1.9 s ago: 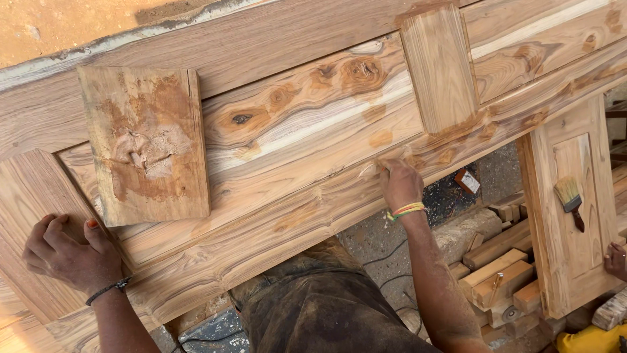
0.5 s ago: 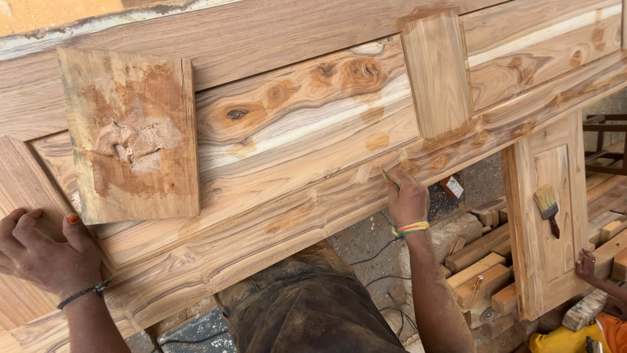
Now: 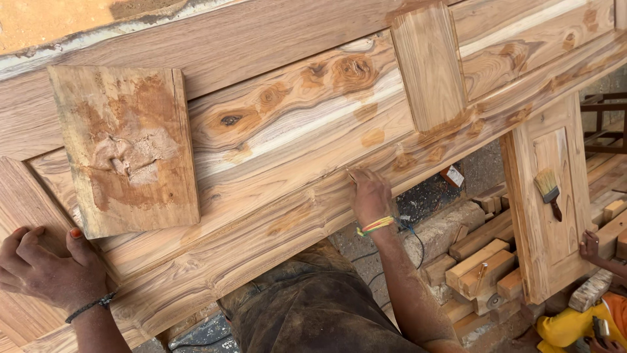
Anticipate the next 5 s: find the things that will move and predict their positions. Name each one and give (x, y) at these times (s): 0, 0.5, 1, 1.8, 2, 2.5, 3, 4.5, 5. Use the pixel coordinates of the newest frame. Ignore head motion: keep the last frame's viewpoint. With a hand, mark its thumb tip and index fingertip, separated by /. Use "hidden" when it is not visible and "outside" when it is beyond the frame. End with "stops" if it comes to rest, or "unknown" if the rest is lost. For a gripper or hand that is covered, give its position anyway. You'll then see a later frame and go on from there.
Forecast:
small flat metal putty scraper: (352, 176) (399, 164) (360, 197) (354, 205) (374, 216) (326, 235) (361, 235) (328, 243) (367, 216)
left hand: (74, 233)/(45, 240) (86, 225)/(64, 229) (88, 225)/(66, 227) (98, 215)/(69, 224) (97, 218)/(68, 224) (93, 215)/(61, 221) (101, 216)/(68, 220) (94, 232)/(65, 231) (95, 224)/(72, 224)
right hand: (351, 185)/(351, 173) (403, 169)/(403, 159) (363, 201)/(361, 190) (354, 209)/(353, 196) (374, 219)/(372, 206) (328, 239)/(323, 226) (360, 240)/(357, 227) (331, 244)/(325, 233) (368, 220)/(368, 210)

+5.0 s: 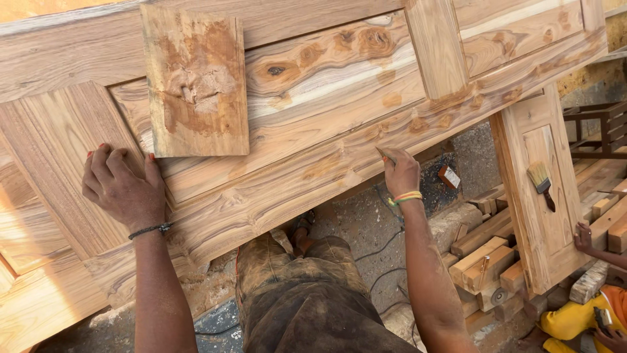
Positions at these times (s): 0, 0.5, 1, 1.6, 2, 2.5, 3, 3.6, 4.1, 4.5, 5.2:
small flat metal putty scraper: (386, 156) (329, 193) (354, 180) (400, 145) (349, 180) (387, 162) (377, 147) (389, 136) (386, 147) (349, 152) (351, 134)
left hand: (147, 165)/(129, 161) (144, 164)/(125, 161) (144, 170)/(125, 169) (150, 172)/(129, 171) (149, 171)/(130, 168) (145, 165)/(127, 168) (140, 170)/(123, 171) (146, 171)/(128, 173) (149, 173)/(132, 174) (155, 171)/(136, 173) (156, 167)/(136, 169)
right hand: (387, 159)/(387, 151) (335, 200)/(332, 189) (356, 186)/(354, 177) (399, 149)/(398, 144) (349, 186)/(348, 176) (387, 162)/(382, 156) (381, 159)/(377, 145) (388, 141)/(389, 132) (388, 149)/(385, 140) (351, 158)/(349, 141) (352, 140)/(350, 126)

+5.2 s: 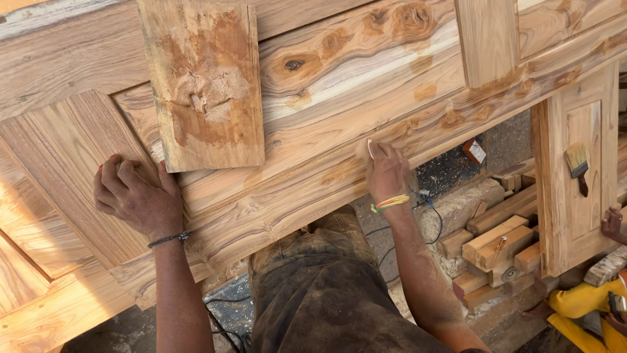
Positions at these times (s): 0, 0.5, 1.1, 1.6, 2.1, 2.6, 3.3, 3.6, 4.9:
small flat metal putty scraper: (371, 149) (378, 164) (382, 187) (352, 172) (377, 177) (438, 164) (520, 149) (507, 141) (490, 78)
left hand: (160, 167)/(139, 170) (164, 162)/(142, 164) (158, 152)/(134, 160) (208, 237)/(194, 237) (322, 258)/(317, 260) (321, 252)/(315, 254) (311, 240)/(300, 242) (322, 234)/(309, 233) (336, 251)/(323, 252)
right hand: (371, 156)/(371, 141) (381, 170)/(375, 154) (397, 192)/(377, 185) (368, 169)/(349, 177) (387, 173)/(370, 181) (443, 159)/(430, 165) (521, 151)/(516, 143) (511, 143)/(504, 134) (499, 77)/(486, 69)

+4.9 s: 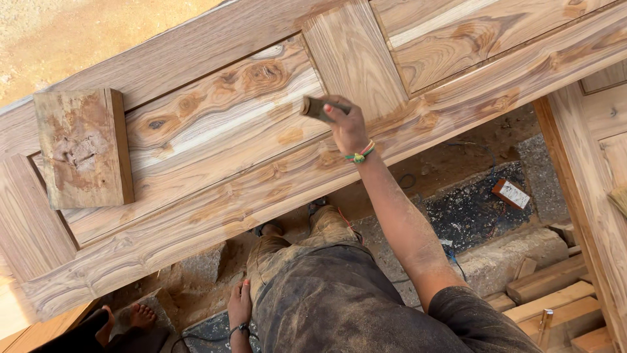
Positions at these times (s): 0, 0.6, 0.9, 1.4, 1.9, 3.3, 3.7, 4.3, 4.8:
small flat metal putty scraper: (322, 109) (345, 150) (346, 148) (341, 145) (336, 142) (279, 174) (256, 185) (253, 196) (211, 207)
left hand: (247, 276)/(244, 278) (233, 274)/(229, 275) (228, 275)/(225, 275) (234, 281)/(233, 281) (202, 296)/(200, 295) outside outside outside (13, 267)/outside
right hand: (327, 107)/(320, 102) (348, 149)/(346, 145) (349, 146)/(348, 144) (344, 144)/(344, 140) (338, 140)/(338, 138) (278, 170)/(283, 166) (253, 182)/(259, 174) (251, 192)/(259, 187) (207, 207)/(216, 200)

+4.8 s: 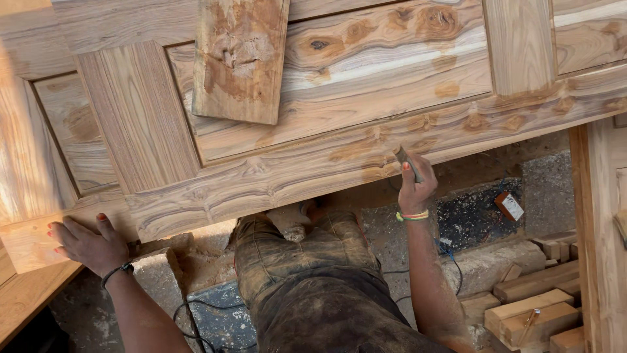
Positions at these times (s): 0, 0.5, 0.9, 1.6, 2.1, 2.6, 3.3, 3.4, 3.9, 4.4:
small flat metal putty scraper: (408, 164) (361, 164) (354, 160) (324, 167) (389, 159) (341, 153) (454, 158) (521, 152) (364, 168) (371, 164)
left hand: (101, 215)/(64, 218) (129, 211)/(116, 213) (119, 198)/(106, 198) (116, 189)/(98, 191) (110, 183)/(95, 189) (109, 186)/(96, 190) (110, 192)/(94, 195) (108, 191)/(92, 195) (114, 189)/(94, 189) (123, 187)/(104, 187)
right hand: (409, 163)/(410, 158) (370, 171)/(355, 160) (362, 170)/(350, 156) (331, 174)/(319, 160) (390, 163)/(388, 153) (337, 157)/(342, 148) (457, 157)/(471, 152) (527, 150)/(529, 135) (367, 170)/(359, 154) (379, 175)/(365, 159)

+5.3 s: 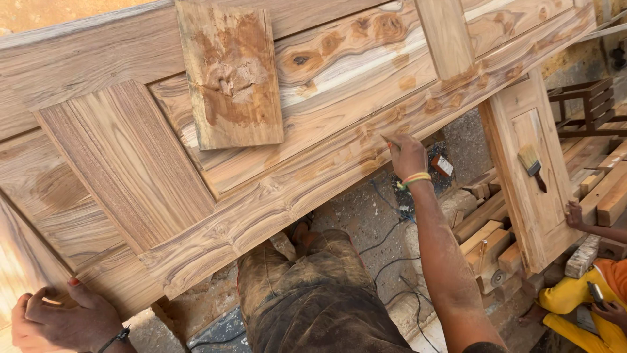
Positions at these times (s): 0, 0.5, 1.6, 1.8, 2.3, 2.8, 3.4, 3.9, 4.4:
small flat metal putty scraper: (390, 142) (351, 172) (291, 225) (302, 168) (280, 103) (280, 99) (391, 169) (267, 212) (312, 198)
left hand: (80, 292)/(53, 302) (76, 297)/(49, 316) (89, 288)/(69, 301) (95, 288)/(71, 301) (97, 288)/(75, 303) (101, 279)/(73, 294) (62, 315)/(35, 334) (56, 325)/(27, 344) (61, 324)/(35, 336)
right hand: (391, 143)/(388, 136) (349, 172)/(350, 164) (298, 233)/(283, 221) (309, 170)/(293, 163) (295, 106)/(274, 105) (297, 97)/(279, 104) (394, 168)/(394, 154) (274, 231)/(264, 216) (315, 202)/(309, 189)

